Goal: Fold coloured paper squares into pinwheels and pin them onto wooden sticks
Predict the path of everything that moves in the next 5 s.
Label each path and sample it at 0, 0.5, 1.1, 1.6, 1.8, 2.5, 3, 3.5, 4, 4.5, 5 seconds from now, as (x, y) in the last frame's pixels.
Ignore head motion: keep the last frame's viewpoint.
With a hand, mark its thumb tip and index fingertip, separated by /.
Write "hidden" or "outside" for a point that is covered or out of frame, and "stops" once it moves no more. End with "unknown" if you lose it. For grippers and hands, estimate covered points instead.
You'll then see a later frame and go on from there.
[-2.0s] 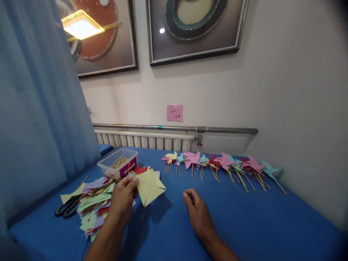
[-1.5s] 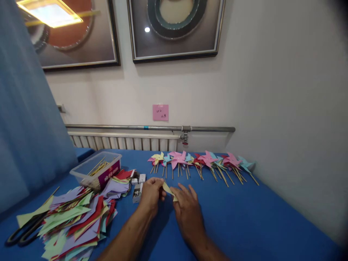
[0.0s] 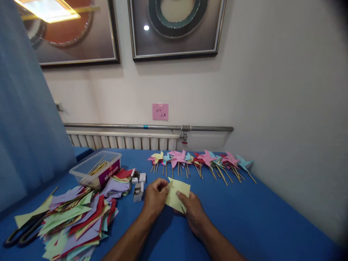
left hand: (168, 186)/(169, 188) (169, 192)/(177, 194) (168, 192)/(176, 193) (167, 198)/(180, 191) (165, 203)/(180, 189) (172, 202)/(178, 205) (172, 202)/(175, 203) (172, 198)/(176, 202) (173, 197)/(177, 197) (175, 206)/(182, 206) (174, 197)/(175, 197)

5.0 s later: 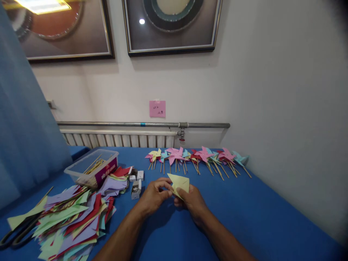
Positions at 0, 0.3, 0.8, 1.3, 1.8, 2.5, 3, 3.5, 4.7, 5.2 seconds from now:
pale yellow pinwheel paper: (179, 186) (178, 189) (177, 188) (176, 188) (175, 188) (173, 192) (175, 196) (173, 199) stops
left hand: (172, 193)/(173, 193) (171, 192)/(173, 194) (171, 188)/(171, 192) (171, 191)/(170, 180) (173, 190)/(169, 190) (170, 192)/(167, 193) (170, 196)/(168, 196) stops

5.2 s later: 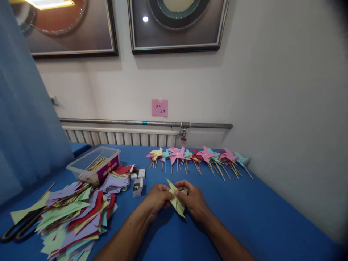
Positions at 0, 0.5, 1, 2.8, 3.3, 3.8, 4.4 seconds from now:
pale yellow pinwheel paper: (177, 199) (177, 198) (176, 198) (171, 191) (173, 190) (175, 191) (176, 193)
left hand: (173, 197)/(170, 195) (174, 196)/(170, 195) (175, 195)/(170, 195) (170, 189)/(166, 191) (173, 190)/(170, 191) (177, 191)/(171, 193) (177, 191)/(172, 193)
right hand: (176, 191)/(175, 187) (176, 189)/(176, 188) (176, 188)/(176, 186) (175, 193)/(177, 199) (175, 185)/(178, 187) (175, 184)/(178, 180) (173, 187)/(176, 186)

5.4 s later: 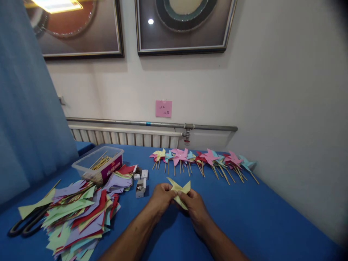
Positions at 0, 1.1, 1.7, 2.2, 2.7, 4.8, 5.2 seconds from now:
left hand: (179, 191)/(174, 194) (179, 193)/(175, 194) (177, 190)/(173, 191) (140, 189)/(142, 191) (138, 187)/(139, 187) (174, 192)/(176, 194) (176, 194)/(177, 195)

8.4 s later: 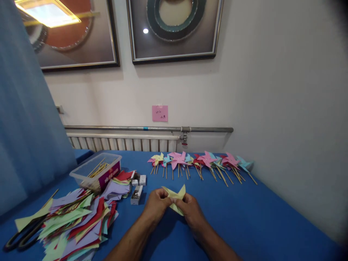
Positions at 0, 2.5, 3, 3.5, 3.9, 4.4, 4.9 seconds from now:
right hand: (171, 197)/(170, 195) (173, 196)/(172, 194) (173, 196)/(171, 193) (177, 192)/(178, 191) (176, 192)/(178, 191) (174, 194)/(176, 193) (173, 194)/(176, 194)

